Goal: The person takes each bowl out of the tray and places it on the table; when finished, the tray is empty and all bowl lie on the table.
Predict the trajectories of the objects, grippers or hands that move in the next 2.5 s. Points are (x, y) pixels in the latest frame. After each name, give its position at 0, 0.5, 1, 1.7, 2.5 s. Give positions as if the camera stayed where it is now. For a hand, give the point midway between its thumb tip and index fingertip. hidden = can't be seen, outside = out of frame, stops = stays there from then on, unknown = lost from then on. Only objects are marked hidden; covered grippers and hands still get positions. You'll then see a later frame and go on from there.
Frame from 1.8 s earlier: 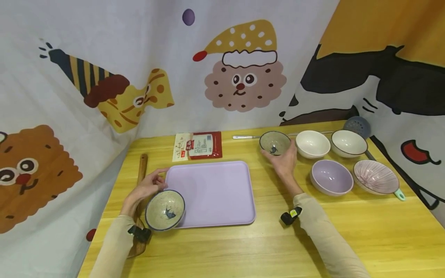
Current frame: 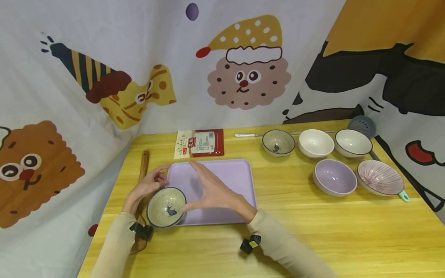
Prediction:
beige bowl with blue rim and fish motif: (166, 207) (167, 208) (167, 208) (183, 196) (234, 179)
right hand: (186, 184) (172, 207) (167, 208) (187, 196) (238, 180)

